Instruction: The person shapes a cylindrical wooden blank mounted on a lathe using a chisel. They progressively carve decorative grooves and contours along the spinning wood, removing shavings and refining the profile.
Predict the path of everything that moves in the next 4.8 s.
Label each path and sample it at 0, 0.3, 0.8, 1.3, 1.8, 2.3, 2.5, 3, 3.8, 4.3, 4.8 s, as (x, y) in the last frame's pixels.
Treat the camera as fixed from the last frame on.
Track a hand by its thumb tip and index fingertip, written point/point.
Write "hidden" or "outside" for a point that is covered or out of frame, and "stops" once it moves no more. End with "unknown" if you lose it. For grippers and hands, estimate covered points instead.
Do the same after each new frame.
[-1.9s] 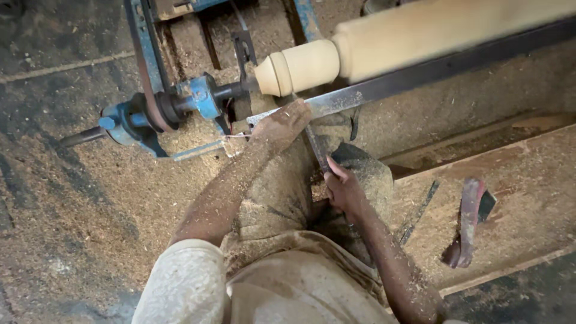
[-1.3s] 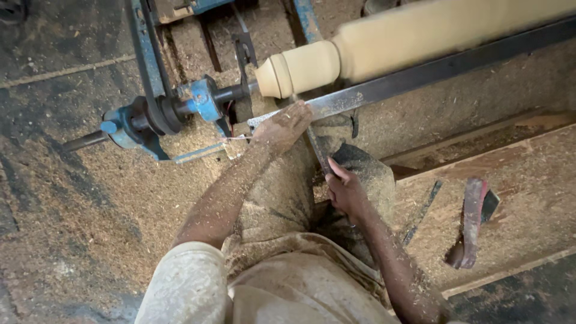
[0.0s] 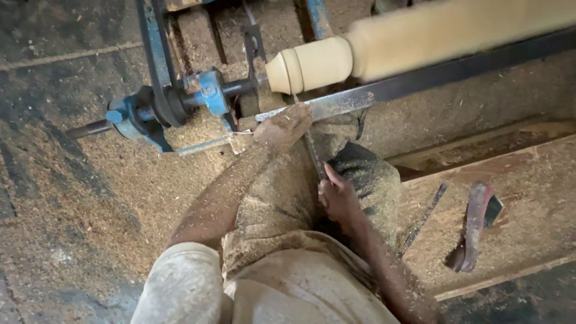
long flat steel chisel: (316, 157) (321, 158) (317, 159) (333, 160) (328, 156) (330, 155) (328, 157) (324, 158) (327, 157) (316, 157) (325, 153)
left hand: (292, 134)/(308, 115) (294, 131)/(308, 114) (293, 134)/(306, 118) (300, 133)/(314, 118) (302, 131)/(316, 115) (300, 133)/(314, 116) (270, 136)/(271, 137) (300, 133)/(310, 118) (306, 128)/(315, 107) (303, 129)/(315, 109) (301, 128)/(312, 108)
right hand: (322, 184)/(323, 166) (329, 183)/(329, 164) (326, 185)/(327, 167) (343, 182)/(341, 163) (337, 179)/(338, 159) (339, 178)/(338, 159) (336, 178)/(337, 159) (333, 180)/(334, 162) (334, 176)/(334, 158) (317, 180)/(321, 162) (335, 176)/(335, 157)

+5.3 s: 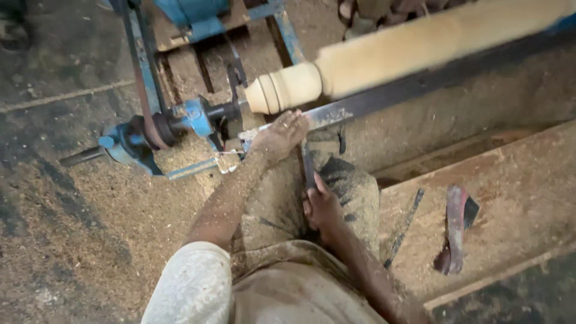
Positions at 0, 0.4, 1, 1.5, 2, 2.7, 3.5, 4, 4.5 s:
long flat steel chisel: (309, 168) (321, 167) (348, 173) (358, 213) (317, 177) (324, 169) (335, 163) (318, 166) (325, 162)
left hand: (291, 141)/(304, 124) (292, 141)/(306, 121) (283, 215)/(280, 191) (313, 199)/(310, 188) (297, 157)/(315, 141) (308, 143)/(315, 128) (301, 139)/(307, 125) stops
right hand: (309, 192)/(308, 176) (329, 185)/(328, 167) (342, 193)/(340, 173) (331, 218)/(335, 196) (319, 197)/(312, 198) (329, 190)/(329, 171) (344, 176)/(338, 157) (322, 187)/(322, 169) (332, 183)/(330, 164)

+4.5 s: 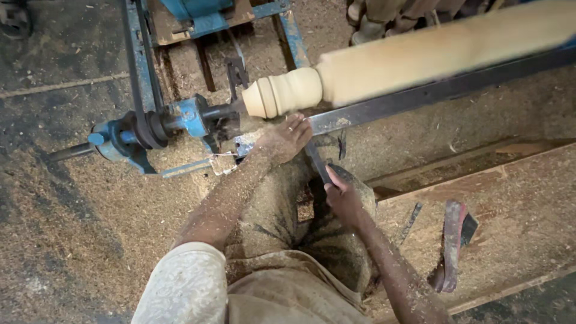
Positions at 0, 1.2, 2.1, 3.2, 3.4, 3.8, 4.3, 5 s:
long flat steel chisel: (320, 167) (329, 161) (295, 186) (310, 169) stops
left hand: (300, 140)/(308, 126) (296, 140)/(304, 122) (278, 181)/(287, 162) (287, 142)/(299, 126) (286, 140)/(299, 126) (285, 146)/(299, 128) (282, 142)/(296, 125) (267, 134)/(305, 109)
right hand: (327, 189)/(326, 168) (336, 175)/(332, 156) (308, 201)/(309, 182) (318, 189)/(318, 170) (318, 189)/(317, 170) (316, 189)/(316, 171) (310, 189)/(309, 173) (308, 189)/(310, 173)

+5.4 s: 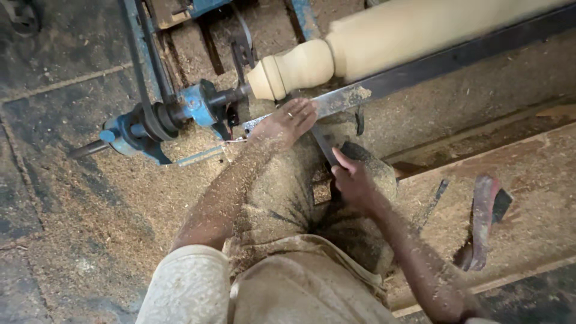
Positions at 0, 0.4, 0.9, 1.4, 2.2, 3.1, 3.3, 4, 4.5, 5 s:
long flat steel chisel: (325, 148) (333, 142) (327, 143) (319, 147) (328, 143) (340, 133) (334, 137) (331, 140) (336, 133) (333, 137)
left hand: (276, 102)/(306, 92) (257, 126)/(300, 92) (290, 126)/(303, 107) (294, 132)/(309, 103) (300, 120)/(319, 102) (306, 117)/(314, 100) (307, 115)/(314, 99) (306, 118)/(318, 101) (307, 114)/(312, 96) (308, 108)/(316, 94)
right hand: (335, 170)/(333, 148) (346, 159)/(340, 138) (339, 161)/(335, 142) (325, 164)/(326, 147) (333, 168)/(334, 150) (351, 150)/(347, 130) (346, 155)/(343, 136) (339, 158)/(337, 139) (349, 151)/(345, 133) (344, 156)/(342, 136)

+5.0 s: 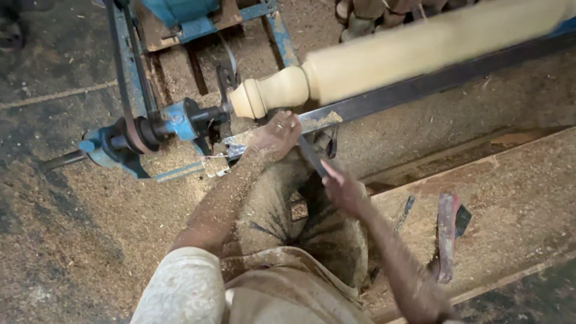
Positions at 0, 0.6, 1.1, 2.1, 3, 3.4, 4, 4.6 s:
long flat steel chisel: (315, 161) (313, 166) (319, 160) (323, 158) (324, 153) (328, 149) (367, 176) (332, 173)
left hand: (292, 133)/(300, 121) (293, 144)/(305, 127) (295, 141)/(304, 123) (299, 134)/(298, 121) (292, 137)/(295, 121) (292, 134)/(292, 121) (261, 141)/(223, 122) (306, 158)/(322, 141)
right hand: (326, 179)/(324, 161) (318, 191)/(320, 174) (329, 183)/(328, 164) (333, 174)/(329, 155) (336, 167)/(331, 153) (339, 161)/(331, 148) (378, 203)/(381, 182) (339, 196)/(335, 178)

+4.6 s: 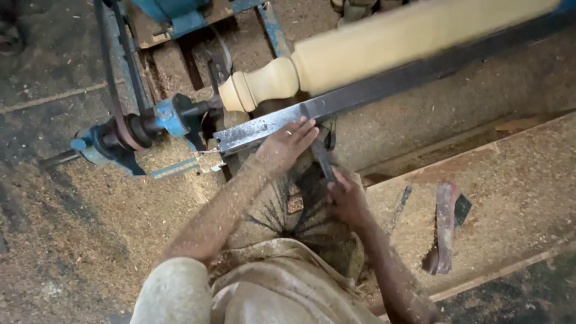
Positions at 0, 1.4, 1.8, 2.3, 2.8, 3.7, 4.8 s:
long flat steel chisel: (324, 162) (313, 155) (307, 158) (307, 157) (312, 155) (320, 150) (320, 141)
left hand: (297, 148)/(313, 130) (289, 135)/(302, 118) (291, 133)/(305, 115) (293, 132)/(306, 116) (288, 135)/(300, 118) (285, 128)/(295, 114) (289, 127)/(290, 113)
right hand: (332, 184)/(328, 167) (321, 179)/(320, 162) (308, 180)/(312, 163) (310, 178)/(313, 163) (321, 179)/(322, 159) (332, 172)/(331, 154) (335, 153)/(329, 139)

